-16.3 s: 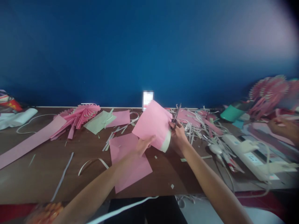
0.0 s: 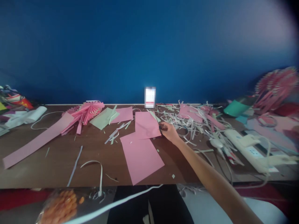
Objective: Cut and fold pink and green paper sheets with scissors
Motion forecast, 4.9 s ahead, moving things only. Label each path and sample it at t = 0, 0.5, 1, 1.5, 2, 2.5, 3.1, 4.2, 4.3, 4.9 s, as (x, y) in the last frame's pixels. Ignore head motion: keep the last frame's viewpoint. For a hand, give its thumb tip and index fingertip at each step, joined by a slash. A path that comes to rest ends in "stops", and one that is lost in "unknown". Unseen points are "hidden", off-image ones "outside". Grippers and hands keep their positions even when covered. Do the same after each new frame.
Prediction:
pink paper sheet with green edge strips: (147, 125) (147, 125) (147, 125) (149, 125) (148, 125) (148, 125) (143, 113) (144, 137) (144, 137) (141, 143)
black-handled scissors: (161, 124) (160, 126) (161, 126) (163, 121) (161, 119) (164, 117) (171, 117) (165, 120) (165, 121) (167, 121)
right hand: (160, 130)/(158, 126) (159, 130)/(158, 126) (159, 131)/(158, 127) (164, 126)/(163, 121) (161, 124)/(161, 118) (164, 122)/(164, 117) (169, 119)/(171, 115) (162, 125)/(162, 118) (161, 125)/(163, 118) (164, 125)/(165, 117)

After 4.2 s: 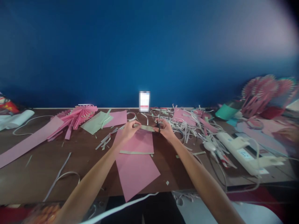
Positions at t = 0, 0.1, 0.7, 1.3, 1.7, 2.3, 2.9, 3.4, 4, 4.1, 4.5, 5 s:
pink paper sheet with green edge strips: (137, 141) (137, 141) (134, 147) (134, 146) (134, 146) (134, 147) (134, 147) (134, 147) (134, 147) (134, 147) (133, 147) (131, 147)
black-handled scissors: (159, 123) (158, 124) (161, 124) (161, 129) (159, 128) (159, 129) (160, 128) (159, 129) (157, 130) (156, 130) (152, 130) (156, 132)
left hand: (141, 126)/(141, 126) (142, 126)/(142, 126) (137, 133)/(138, 132) (135, 131)/(135, 131) (135, 132)/(135, 131) (135, 132)/(135, 131) (136, 132)/(135, 131) (137, 132)/(135, 131) (137, 132)/(137, 131) (137, 133)/(140, 131) (137, 136)/(144, 137) (138, 135)/(142, 136)
right hand: (155, 129)/(156, 121) (154, 128)/(156, 121) (157, 128)/(158, 121) (158, 131)/(158, 125) (157, 133)/(157, 126) (157, 133)/(157, 128) (158, 133)/(157, 128) (157, 133)/(157, 128) (158, 134)/(156, 129) (157, 134)/(155, 129) (156, 137)/(152, 127) (159, 137)/(155, 131)

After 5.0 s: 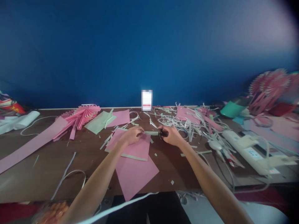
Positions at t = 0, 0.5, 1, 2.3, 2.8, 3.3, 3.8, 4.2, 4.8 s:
pink paper sheet with green edge strips: (134, 146) (134, 147) (134, 139) (143, 141) (152, 141) (148, 143) (124, 147) (148, 148) (148, 147)
black-handled scissors: (160, 131) (156, 130) (167, 123) (154, 133) (153, 120) (153, 120) (155, 129) hidden hidden
left hand: (142, 134)/(145, 135) (144, 134)/(145, 132) (138, 124)/(138, 123) (145, 128)/(143, 117) (144, 127)/(139, 119) (144, 128)/(145, 127) (132, 120)/(134, 121) (139, 123)/(138, 123) (139, 125)/(137, 124)
right hand: (163, 136)/(158, 129) (156, 136)/(155, 122) (163, 126)/(167, 117) (154, 134)/(149, 125) (157, 130)/(150, 127) (154, 136)/(150, 128) (158, 131)/(151, 129) (157, 136)/(153, 133) (160, 136)/(157, 134)

